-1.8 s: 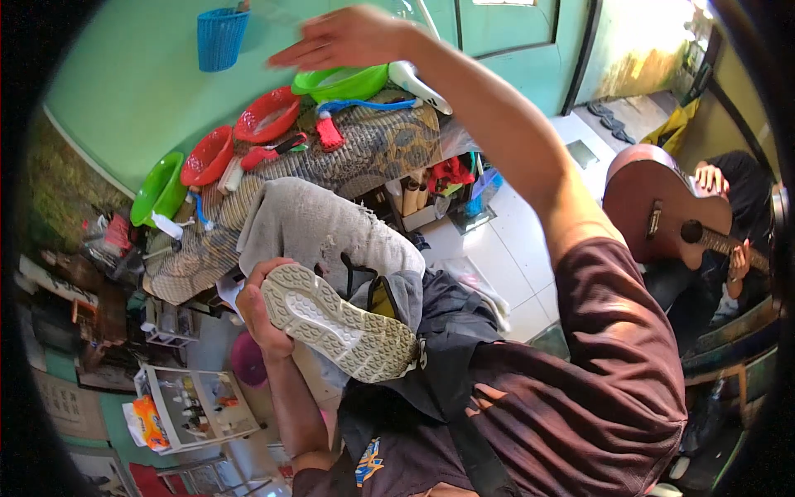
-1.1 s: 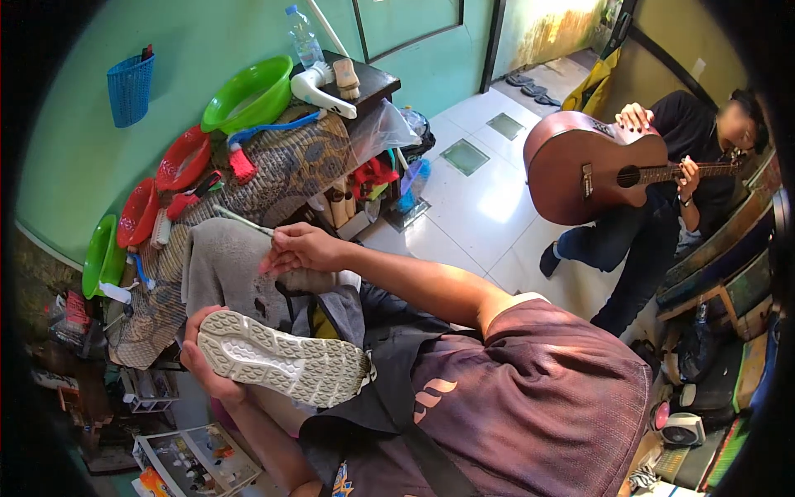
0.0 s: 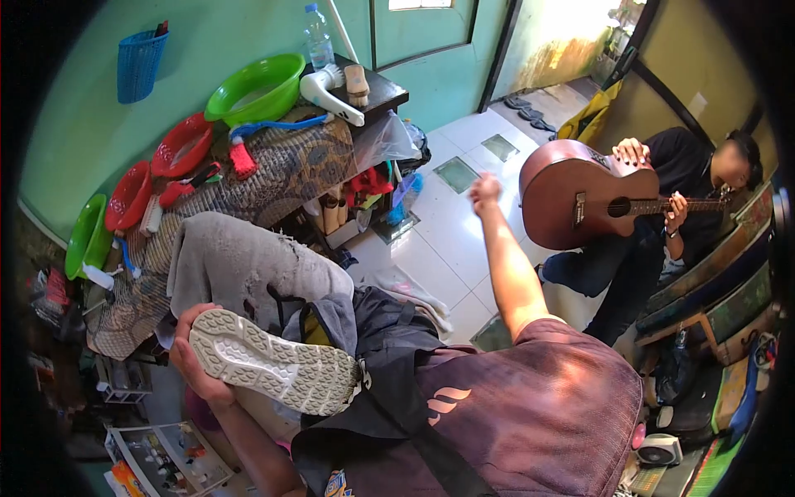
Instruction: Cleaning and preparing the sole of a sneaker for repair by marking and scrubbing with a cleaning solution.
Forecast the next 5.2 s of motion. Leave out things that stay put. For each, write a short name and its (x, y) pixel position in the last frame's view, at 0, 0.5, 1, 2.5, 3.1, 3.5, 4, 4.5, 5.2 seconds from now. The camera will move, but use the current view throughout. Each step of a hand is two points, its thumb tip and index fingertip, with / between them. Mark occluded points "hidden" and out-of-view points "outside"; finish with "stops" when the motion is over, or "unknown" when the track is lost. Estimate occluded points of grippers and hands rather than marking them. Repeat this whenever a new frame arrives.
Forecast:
thin green-handled paintbrush: (326, 194) (380, 174) (315, 292) (314, 288) (320, 296) (458, 127) hidden hidden (389, 199)
right hand: (483, 171)/(482, 178) (388, 203)/(380, 204) (287, 323)/(285, 318) (283, 331)/(282, 330) (286, 336)/(283, 333) (448, 139)/(442, 141) (516, 143)/(517, 145) (510, 162)/(509, 164) (381, 213)/(378, 216)

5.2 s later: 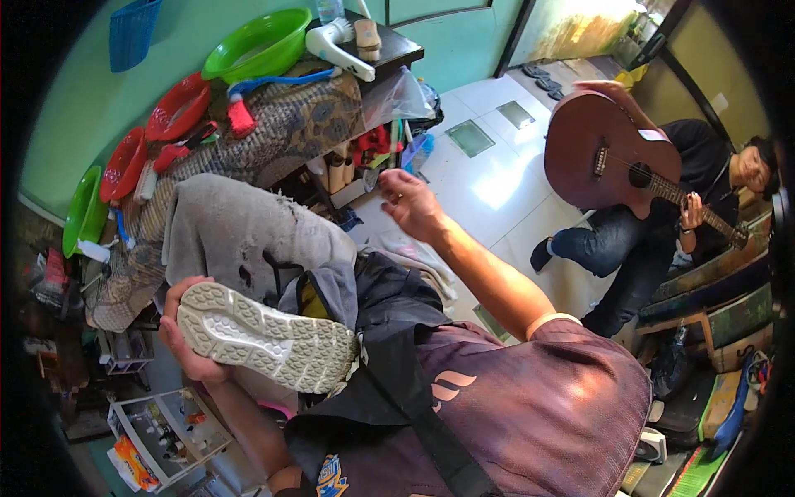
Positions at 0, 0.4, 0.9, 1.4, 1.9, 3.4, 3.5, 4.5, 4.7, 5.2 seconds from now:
sneaker with beige and white sole: (267, 337) (245, 335) (252, 338) (256, 341) (259, 341) (259, 340) (259, 340) (258, 338) (265, 341) (265, 340)
thin green-handled paintbrush: (399, 159) (306, 238) (309, 256) (329, 272) (317, 228) (349, 280) (350, 281) (331, 274) (318, 296) (301, 327)
left hand: (156, 317)/(194, 277) (158, 306)/(200, 274) (166, 309)/(208, 278) (171, 314)/(209, 278) (171, 315)/(207, 280) (177, 315)/(210, 280) (178, 316)/(211, 282) (176, 335)/(201, 286) (165, 326)/(195, 282) (168, 320)/(196, 284)
right hand: (389, 174)/(387, 178) (284, 278)/(281, 270) (281, 295)/(275, 287) (285, 301)/(281, 300) (289, 268)/(289, 267) (319, 309)/(303, 313) (320, 310)/(303, 314) (306, 323)/(303, 320) (310, 321)/(302, 327) (303, 336)/(296, 325)

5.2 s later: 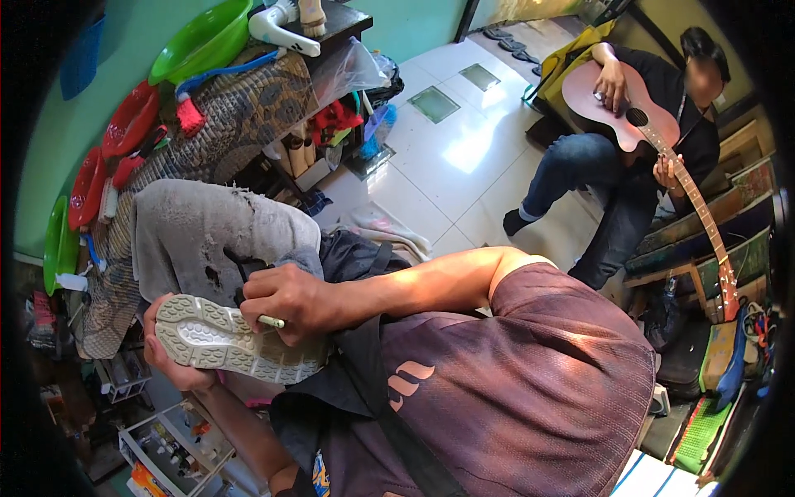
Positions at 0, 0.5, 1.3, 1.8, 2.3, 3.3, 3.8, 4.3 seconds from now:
sneaker with beige and white sole: (238, 340) (226, 344) (216, 358) (207, 360) (212, 353) (212, 357) stops
thin green-handled paintbrush: (270, 322) (298, 211) (279, 228) (275, 250) (273, 242) (310, 299) (324, 292) (306, 283)
left hand: (142, 337)/(163, 295) (147, 345)/(172, 297) (145, 363)/(168, 303) (147, 365)/(171, 308) (151, 368)/(172, 302) (149, 372)/(164, 305) (152, 375)/(163, 307) (148, 383)/(162, 310)
right hand: (274, 330)/(264, 321) (267, 253)/(265, 252) (267, 272)/(264, 270) (272, 315)/(273, 312) (276, 296)/(273, 301) (289, 332)/(289, 329) (292, 307)/(274, 322) (279, 313)/(273, 317)

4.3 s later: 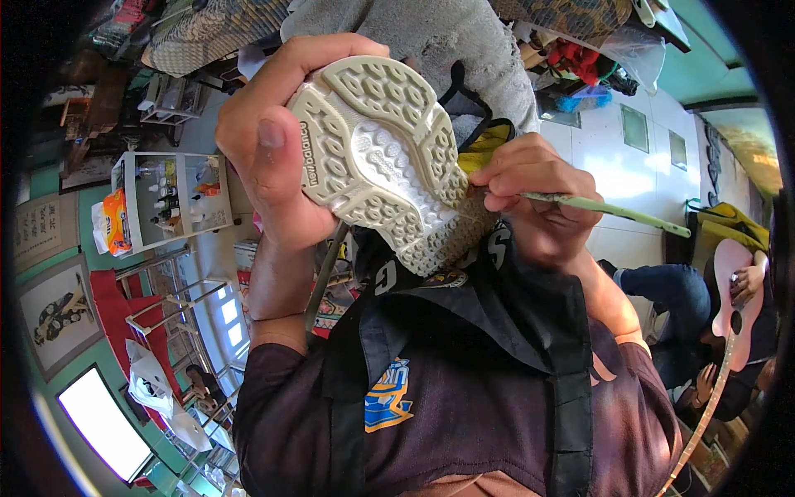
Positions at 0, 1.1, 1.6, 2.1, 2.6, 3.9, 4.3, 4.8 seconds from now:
sneaker with beige and white sole: (393, 165) (379, 163) (372, 159) (375, 159) (390, 164) (400, 144) stops
thin green-handled paintbrush: (580, 204) (504, 150) (491, 176) (502, 168) (501, 134) (549, 200) (555, 175) (568, 165)
left hand: (258, 119)/(360, 43) (245, 74)/(327, 38) (240, 66)/(315, 34) (245, 70)/(322, 37) (260, 99)/(333, 35) (297, 41)/(364, 36) (299, 43)/(363, 39) (274, 46)/(364, 34)
right hand: (503, 188)/(505, 189) (482, 179)/(479, 181) (477, 188)/(475, 189) (476, 186)/(478, 185) (481, 163)/(479, 156) (500, 191)/(486, 191) (492, 178)/(490, 177) (509, 176)/(514, 161)

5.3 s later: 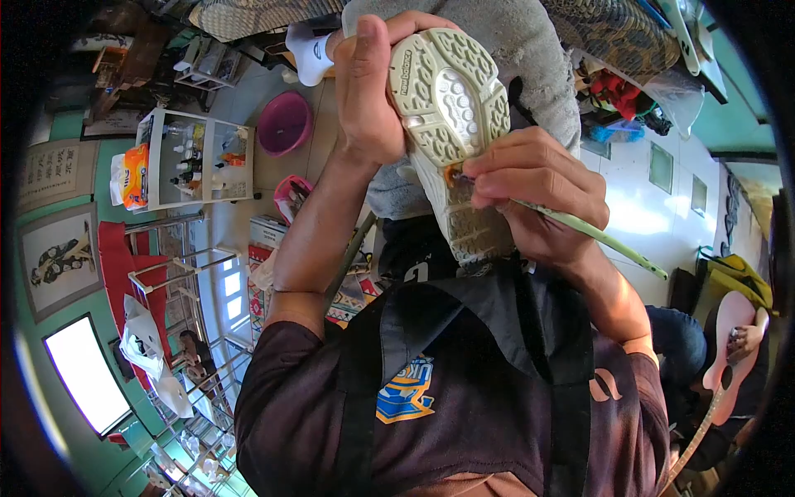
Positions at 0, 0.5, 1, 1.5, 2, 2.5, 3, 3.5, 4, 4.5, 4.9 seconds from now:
sneaker with beige and white sole: (456, 139) (455, 147) (464, 153) (462, 158) (465, 158) (464, 157) (457, 152) (450, 154) (427, 150) (418, 149) (415, 150)
thin green-handled paintbrush: (559, 217) (578, 216) (578, 168) (569, 146) (635, 122) (628, 92) (590, 123) (599, 131) (556, 165) (574, 174) (583, 183)
left hand: (350, 18)/(456, 38) (306, 24)/(525, 46) (367, 21)/(474, 48) (347, 21)/(471, 47) (289, 51)/(474, 48) (295, 48)/(458, 45) (315, 27)/(439, 38) (299, 35)/(425, 35) (300, 31)/(402, 26) (299, 36)/(387, 28) unknown
right hand: (484, 188)/(486, 183) (498, 189)/(492, 198) (483, 145)/(498, 144) (475, 141)/(485, 143) (577, 107)/(585, 97) (567, 85)/(567, 81) (511, 138)/(516, 131) (537, 138)/(542, 135) (519, 192)/(524, 187) (532, 196)/(531, 192) (535, 208)/(529, 200)

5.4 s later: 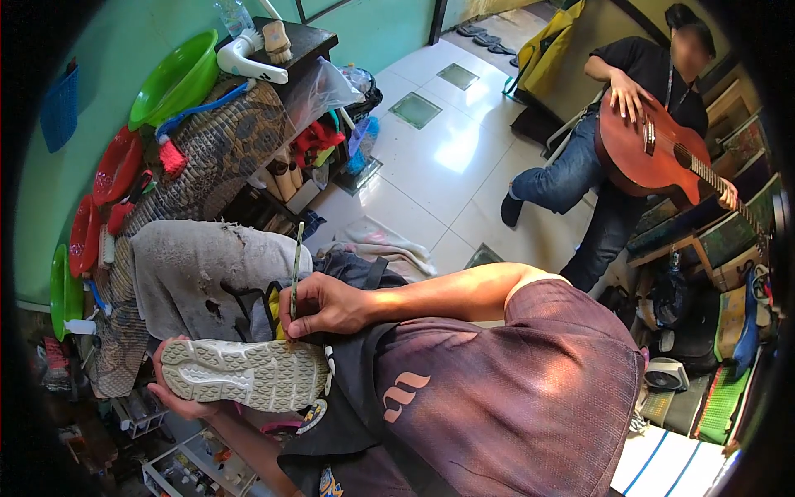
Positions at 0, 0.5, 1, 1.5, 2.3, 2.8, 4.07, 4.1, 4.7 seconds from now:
thin green-handled paintbrush: (294, 281) (293, 280) (308, 278) (299, 280) (328, 307) (329, 306) (302, 296) (299, 289) (283, 250)
left hand: (147, 386)/(163, 340) (147, 386)/(161, 339) (146, 383)/(171, 334) (146, 382)/(169, 335) (148, 378)/(172, 333) (151, 367)/(175, 331) stops
right hand: (289, 337)/(290, 332) (289, 336)/(289, 331) (301, 324)/(300, 317) (292, 324)/(289, 319) (306, 337)/(299, 341) (313, 326)/(302, 339) (287, 315)/(279, 331) (286, 311)/(277, 327) (280, 302)/(281, 299)

